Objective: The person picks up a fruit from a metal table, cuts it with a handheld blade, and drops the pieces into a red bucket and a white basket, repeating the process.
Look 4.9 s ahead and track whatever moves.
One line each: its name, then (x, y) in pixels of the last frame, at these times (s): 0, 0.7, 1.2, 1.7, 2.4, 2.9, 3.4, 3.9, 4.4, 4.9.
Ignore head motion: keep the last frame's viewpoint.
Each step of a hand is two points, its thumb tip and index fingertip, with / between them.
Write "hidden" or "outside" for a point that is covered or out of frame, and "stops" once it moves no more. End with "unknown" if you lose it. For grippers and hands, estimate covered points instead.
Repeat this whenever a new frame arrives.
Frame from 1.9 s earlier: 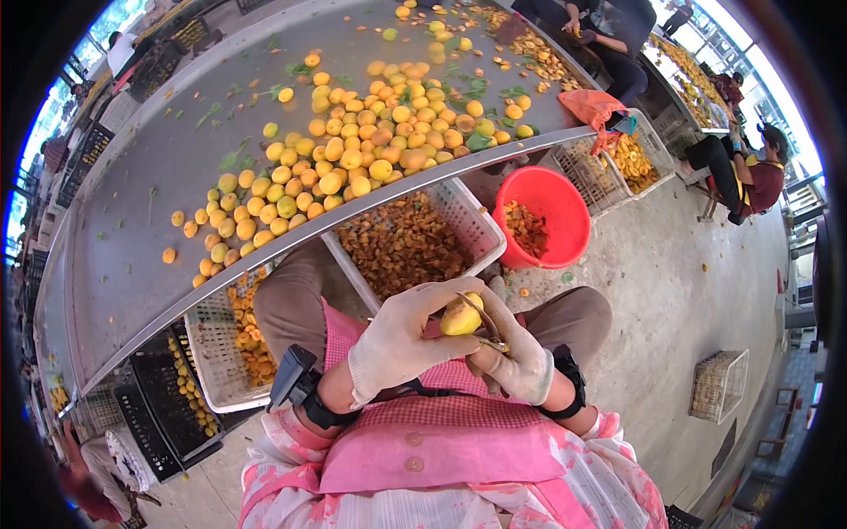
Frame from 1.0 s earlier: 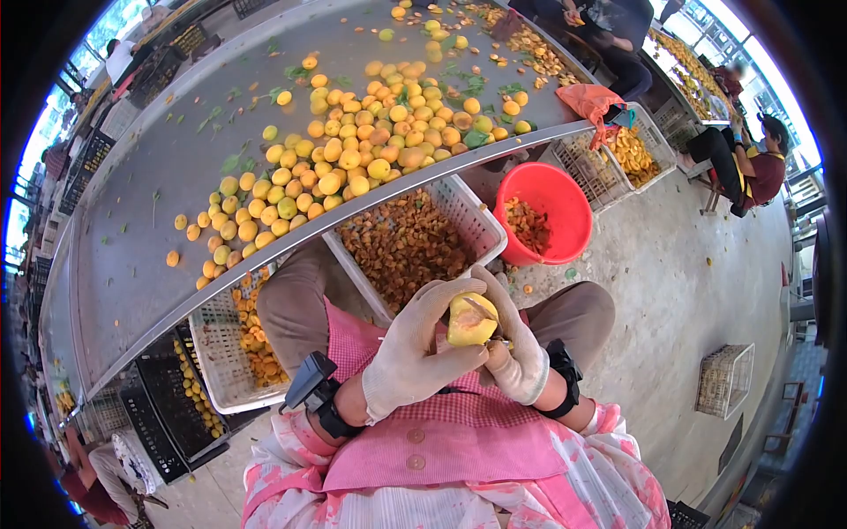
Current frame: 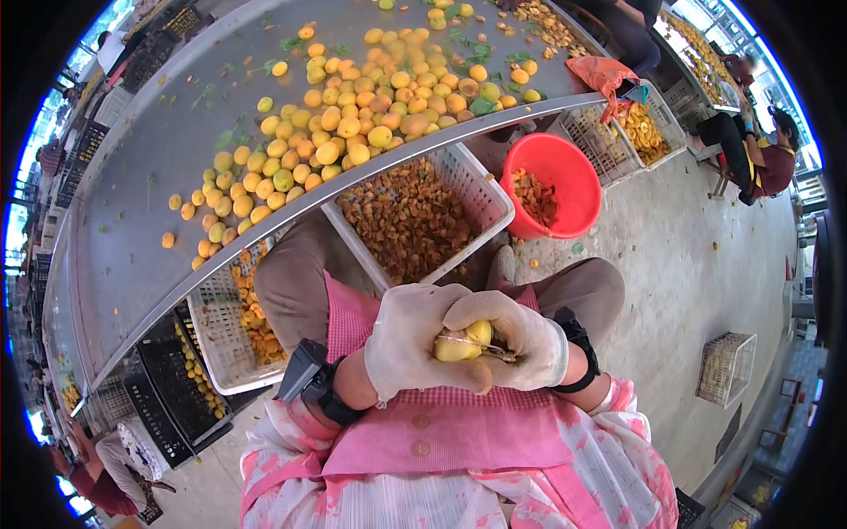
red-handled curved knife: (487, 348) (506, 297) (615, 259) (633, 302) (625, 292) (574, 314) (573, 267) (569, 252) (537, 240) (554, 256)
yellow-green apricot: (462, 341) (408, 280) (444, 299) (466, 322) (476, 327) (466, 323) (475, 341) (475, 331) (482, 357) (452, 313)
left hand: (493, 380)/(475, 317) (382, 262)/(431, 267) (428, 289)/(459, 264) (452, 299)/(485, 295) (472, 339)/(500, 296) (467, 305)/(471, 299) (499, 355)/(490, 316) (496, 348)/(488, 314) (493, 379)/(492, 325) (474, 342)/(462, 290)
right hand: (464, 380)/(449, 322) (497, 297)/(467, 283) (593, 226)/(559, 212) (593, 269)/(580, 256) (608, 262)/(573, 249) (543, 289)/(502, 268) (549, 237)/(514, 233) (556, 224)/(518, 220) (518, 228)/(493, 234) (527, 257)/(500, 255)

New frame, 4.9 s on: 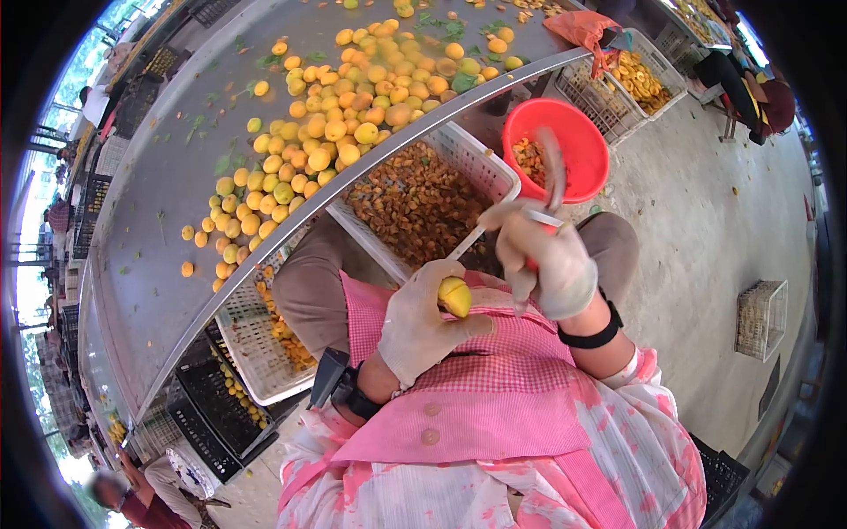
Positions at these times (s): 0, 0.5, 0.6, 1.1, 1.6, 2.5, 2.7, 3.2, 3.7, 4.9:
red-handled curved knife: (545, 222) (491, 257) (488, 255) (458, 253) (439, 266) (451, 273) (458, 262) (446, 282) (444, 276) (455, 252)
yellow-green apricot: (454, 296) (439, 284) (436, 283) (428, 275) (414, 295) (419, 285) (421, 287) (415, 302) (414, 288) (422, 273)
left hand: (482, 323)/(461, 271) (474, 308)/(436, 271) (471, 306)/(432, 266) (442, 295)/(408, 239) (448, 322)/(409, 262) (413, 289)/(416, 271) (437, 296)/(416, 263) (435, 315)/(415, 273) (404, 290)/(413, 273) (271, 308)/(261, 303)
right hand: (515, 227)/(488, 230) (463, 266)/(451, 266) (463, 265)/(447, 270) (443, 265)/(429, 253) (417, 287)/(411, 283) (421, 296)/(428, 280) (428, 285)/(428, 282) (417, 306)/(414, 284) (416, 292)/(419, 281) (440, 260)/(413, 253)

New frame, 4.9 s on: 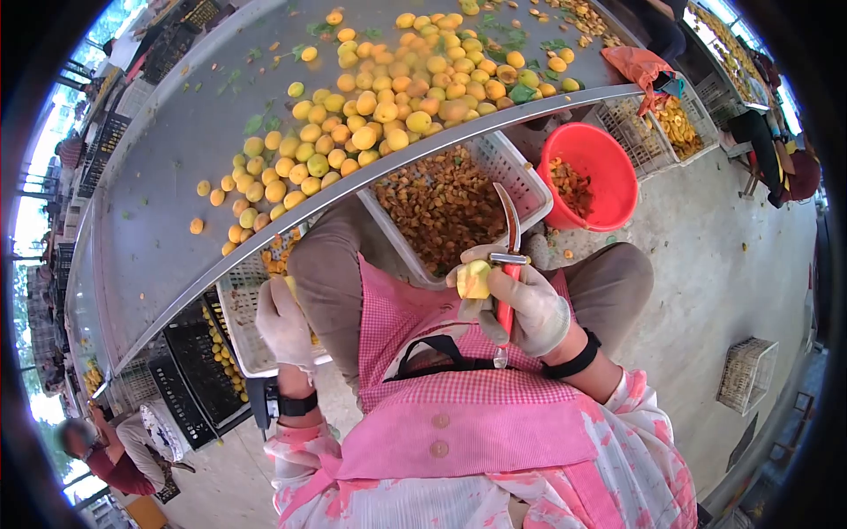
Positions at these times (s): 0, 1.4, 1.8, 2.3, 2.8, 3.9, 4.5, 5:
red-handled curved knife: (511, 264) (455, 276) (455, 278) (472, 276) (469, 285) (479, 265) (471, 291) (465, 295)
yellow-green apricot: (474, 279) (391, 285) (425, 289) (445, 285) (454, 287) (446, 280) (438, 262) (434, 267)
left hand: (289, 284)/(278, 277) (405, 294)/(410, 263) (433, 309)/(422, 273) (449, 296)/(450, 291) (443, 285)/(461, 296) (450, 292)/(447, 263) (425, 271)/(429, 258) (431, 284)/(421, 267)
right hand: (498, 270)/(465, 256) (436, 278)/(417, 248) (431, 295)/(433, 260) (453, 285)/(447, 269) (450, 302)/(438, 272) (453, 266)/(445, 266) (456, 304)/(467, 236) (452, 308)/(459, 243)

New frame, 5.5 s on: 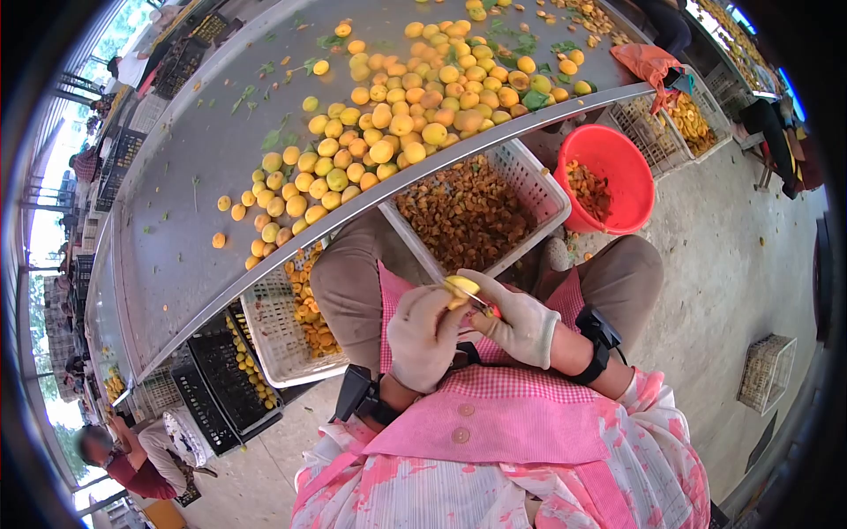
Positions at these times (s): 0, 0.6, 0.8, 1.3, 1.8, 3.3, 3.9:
red-handled curved knife: (484, 307) (488, 306) (487, 306) (484, 306) (491, 311) (488, 322) (485, 330)
yellow-green apricot: (459, 288) (471, 292) (468, 292) (464, 290) (476, 304) (483, 320) (482, 329)
left hand: (460, 307)/(446, 293) (455, 300)/(465, 284) (470, 305)/(466, 296) (470, 305)/(463, 297) (488, 319)/(482, 293) (496, 336)/(490, 312) (501, 341)/(495, 317)
right hand: (470, 318)/(467, 269) (476, 323)/(476, 261) (477, 321)/(475, 262) (469, 320)/(467, 262) (479, 329)/(456, 289) (490, 340)/(464, 295) (481, 349)/(453, 316)

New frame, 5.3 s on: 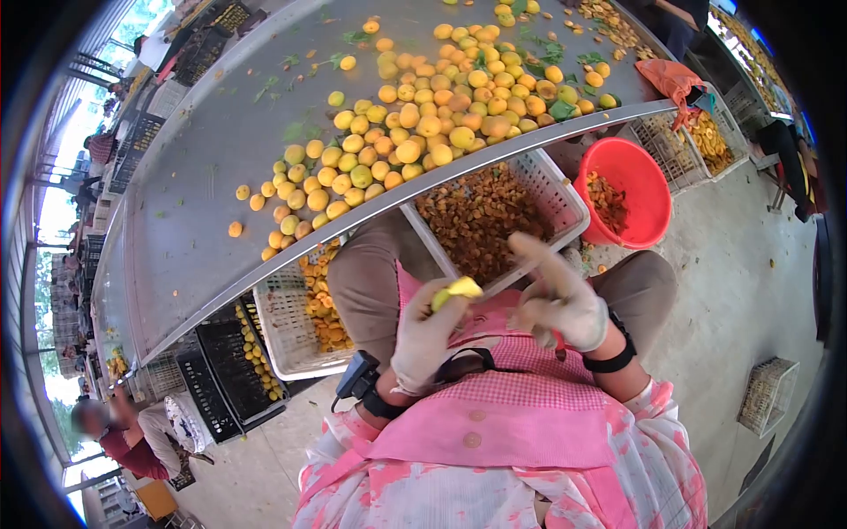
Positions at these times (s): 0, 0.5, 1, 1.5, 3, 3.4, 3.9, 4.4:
red-handled curved knife: (556, 331) (564, 282) (563, 275) (603, 272) (687, 290) (687, 291) (690, 294) (693, 299)
yellow-green apricot: (457, 291) (304, 307) hidden hidden hidden hidden hidden hidden
bruised orange apricot: hidden hidden hidden hidden (560, 94) (560, 94) (557, 98) (581, 91)
left hand: (458, 299)/(463, 285) (305, 307)/(309, 305) (313, 290)/(326, 292) (443, 181)/(439, 166) (540, 81)/(538, 74) (534, 90)/(541, 84) (547, 108)/(546, 91) (569, 105)/(570, 84)
right hand: (533, 311)/(520, 242) (553, 283)/(533, 262) (551, 288)/(532, 272) (597, 279)/(577, 265) (684, 292)/(670, 287) (683, 294)/(671, 288) (686, 295)/(672, 290) (687, 301)/(675, 294)

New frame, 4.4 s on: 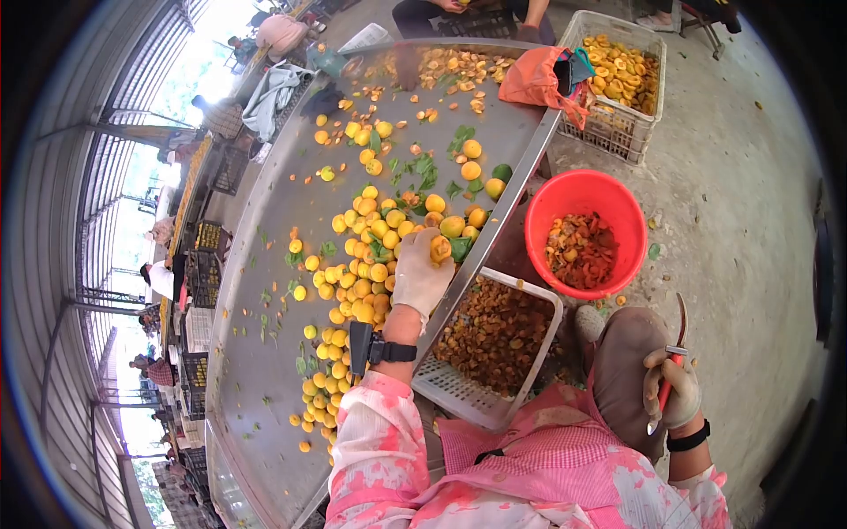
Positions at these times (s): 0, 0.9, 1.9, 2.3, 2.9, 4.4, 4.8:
red-handled curved knife: (676, 353) (684, 351) (652, 365) (508, 468) (442, 494) (464, 478) (473, 477)
orange apricot with dark spot: hidden (452, 242) (482, 359) (464, 463) (433, 492) (459, 495) (471, 492)
left hand: (447, 258)/(435, 233) (449, 253)/(449, 225) (494, 375)/(488, 343) (474, 486)/(479, 439) (430, 509)/(444, 473) (476, 503)/(455, 480) (486, 505)/(470, 479)
right hand: (669, 362)/(651, 365) (679, 360)/(662, 362) (661, 364)/(636, 358) (504, 480)/(489, 437) (442, 511)/(437, 471) (456, 501)/(456, 470) (475, 506)/(464, 476)

